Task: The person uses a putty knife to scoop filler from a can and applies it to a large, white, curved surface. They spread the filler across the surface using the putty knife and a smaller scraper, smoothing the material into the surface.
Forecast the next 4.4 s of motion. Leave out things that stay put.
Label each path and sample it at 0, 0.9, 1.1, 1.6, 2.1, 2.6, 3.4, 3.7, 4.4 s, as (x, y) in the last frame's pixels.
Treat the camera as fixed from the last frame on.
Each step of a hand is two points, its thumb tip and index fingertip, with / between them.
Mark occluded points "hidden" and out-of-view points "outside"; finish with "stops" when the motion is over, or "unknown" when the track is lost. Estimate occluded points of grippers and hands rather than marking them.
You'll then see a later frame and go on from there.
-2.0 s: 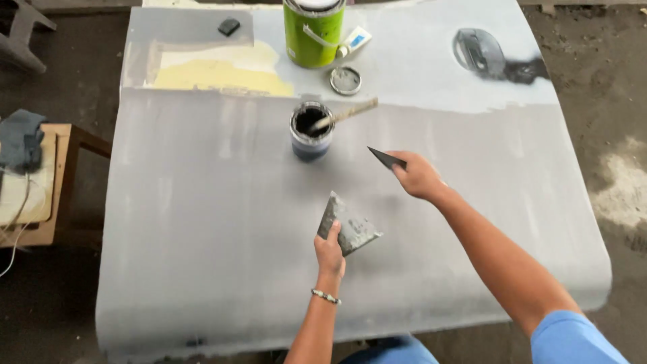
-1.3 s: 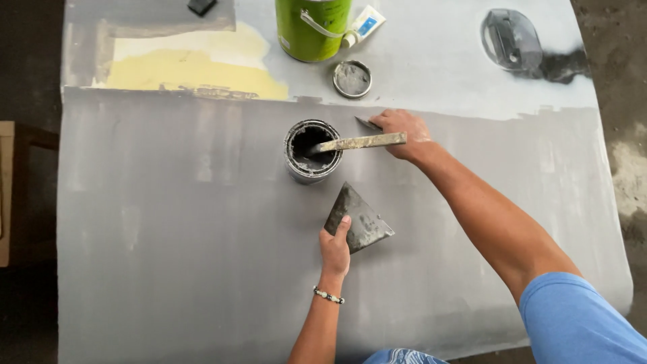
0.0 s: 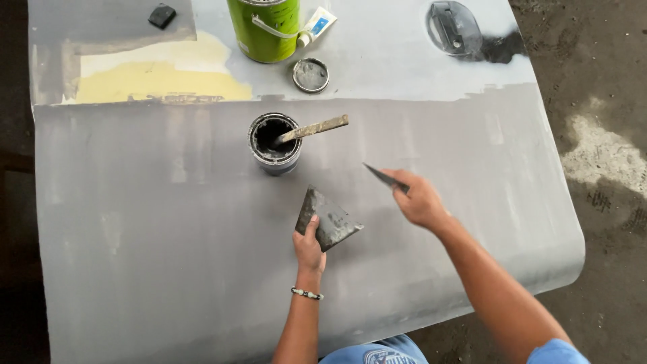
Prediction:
putty-smeared metal scraper blade: (328, 219) (361, 198) (359, 198) (351, 213) (351, 206) (338, 205) (333, 213) (331, 214) (305, 232)
dark gray scraper blade: (386, 178) (383, 122) (389, 150) (403, 189) (394, 216) (396, 164) (380, 193) (380, 198) (320, 123)
left hand: (313, 217)/(318, 211) (349, 196)/(351, 189) (349, 195)/(350, 188) (339, 209)/(340, 200) (340, 204)/(340, 196) (324, 204)/(322, 195) (319, 213)/(321, 205) (318, 213)/(320, 205) (290, 232)/(292, 221)
right hand: (397, 187)/(383, 171) (390, 130)/(376, 121) (397, 161)/(383, 148) (416, 198)/(400, 184) (399, 221)/(393, 210) (409, 171)/(393, 158) (390, 197)/(373, 189) (386, 203)/(376, 194) (337, 127)/(321, 122)

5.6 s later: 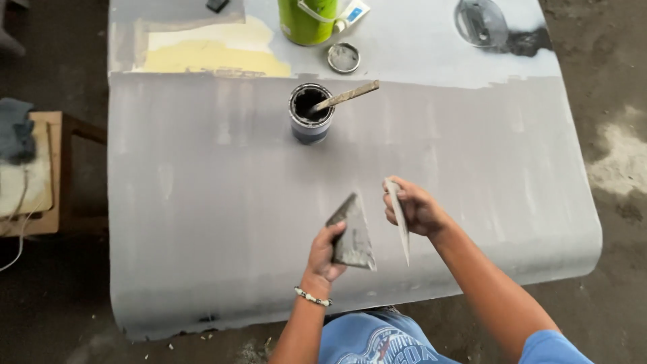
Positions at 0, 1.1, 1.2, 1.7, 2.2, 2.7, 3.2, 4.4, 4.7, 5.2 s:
putty-smeared metal scraper blade: (353, 235) (243, 344) outside outside outside outside outside outside outside outside
dark gray scraper blade: (398, 217) (322, 357) outside outside outside outside outside (332, 325) (324, 330) (299, 324)
left hand: (340, 224)/(350, 217) (225, 356)/(241, 346) outside/(235, 363) outside outside outside/(257, 360) outside outside outside outside
right hand: (402, 196)/(390, 193) (332, 354)/(327, 336) outside/(315, 349) outside/(298, 362) outside/(328, 349) outside outside (337, 334)/(331, 318) (328, 337)/(326, 320) (304, 332)/(299, 314)

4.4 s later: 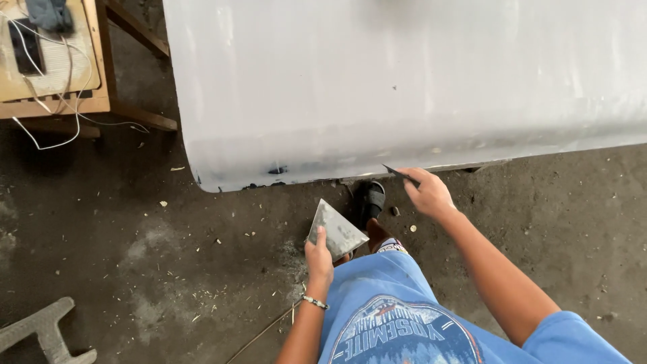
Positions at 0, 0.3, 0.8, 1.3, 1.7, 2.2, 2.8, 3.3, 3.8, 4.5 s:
putty-smeared metal scraper blade: (336, 231) (333, 229) (326, 224) (321, 218) (323, 202) (320, 194) (303, 212) (307, 211) (307, 211) (313, 209)
dark gray scraper blade: (400, 175) (392, 180) (375, 161) (366, 156) (341, 149) (321, 143) (324, 186) (319, 142) (325, 141) (345, 146)
left hand: (319, 227)/(332, 228) (316, 225)/(326, 223) (307, 222)/(317, 219) (303, 218)/(316, 218) (306, 202)/(319, 202) (304, 195)/(315, 193) (285, 217)/(299, 215) (289, 215)/(304, 218) stops
right hand: (406, 181)/(399, 169) (397, 184)/(393, 172) (381, 167)/(374, 154) (372, 161)/(365, 148) (348, 156)/(336, 146) (335, 152)/(323, 142) (337, 196)/(320, 181) (334, 148)/(325, 147) (343, 157)/(326, 142) (359, 151)/(341, 142)

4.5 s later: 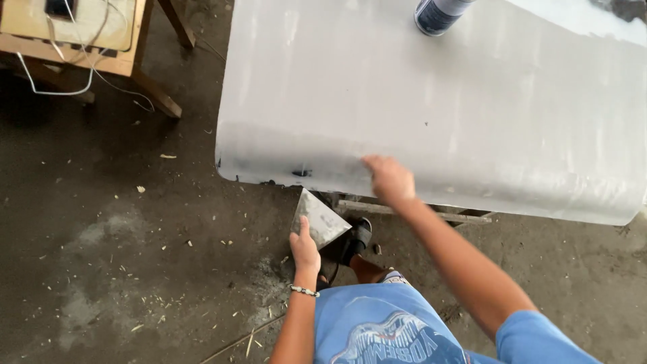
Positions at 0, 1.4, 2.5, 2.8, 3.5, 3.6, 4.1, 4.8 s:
putty-smeared metal scraper blade: (319, 218) (322, 223) (321, 214) (321, 215) (324, 218) (324, 218) (339, 209) (373, 143)
dark gray scraper blade: (368, 162) (373, 203) (372, 174) (372, 162) (392, 174) (384, 196) (401, 201) (442, 160)
left hand: (300, 219)/(308, 224) (303, 219)/(312, 221) (302, 213)/(312, 219) (300, 212)/(309, 215) (305, 215)/(314, 215) (303, 215)/(313, 215) (324, 207)/(326, 204) (361, 133)/(356, 123)
right hand: (380, 169)/(364, 158) (369, 219)/(358, 201) (384, 188)/(365, 172) (374, 177)/(355, 160) (389, 184)/(374, 171) (382, 211)/(365, 194) (411, 202)/(402, 187) (448, 155)/(441, 149)

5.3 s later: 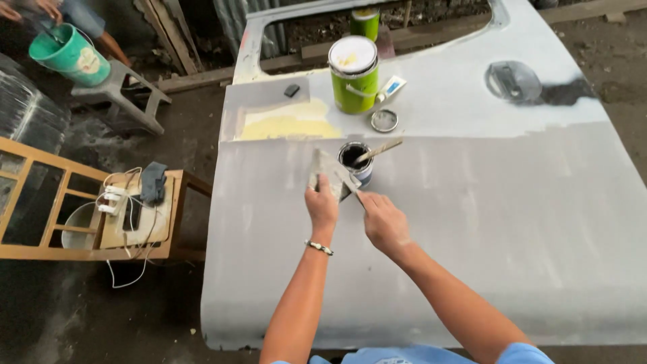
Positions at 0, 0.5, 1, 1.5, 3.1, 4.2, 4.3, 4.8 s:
putty-smeared metal scraper blade: (326, 174) (313, 188) (326, 257) (300, 272) (386, 258) (497, 267) stops
dark gray scraper blade: (347, 179) (366, 187) (350, 236) (316, 256) (404, 248) (524, 267) (528, 267) (523, 265)
left hand: (320, 174)/(327, 179) (306, 187)/(311, 190) (314, 247)/(323, 246) (288, 265)/(292, 264) (379, 243)/(382, 243) (495, 247)/(491, 251) (498, 248)/(496, 251) (492, 248)/(488, 250)
right hand: (369, 210)/(358, 193) (373, 176)/(372, 176) (354, 232)/(349, 233) (333, 268)/(337, 255) (406, 261)/(406, 241) (621, 286)/outside outside (566, 305)/(607, 319)

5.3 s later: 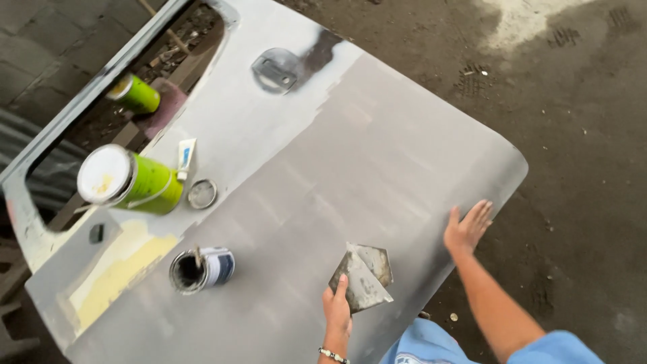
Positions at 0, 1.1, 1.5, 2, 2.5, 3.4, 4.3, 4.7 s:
putty-smeared metal scraper blade: (359, 284) outside outside outside outside outside outside outside
dark gray scraper blade: (375, 262) outside outside outside outside outside outside outside
left hand: (342, 276)/(348, 273) outside outside outside outside outside outside outside
right hand: (454, 207)/(485, 200) outside outside outside outside outside outside outside

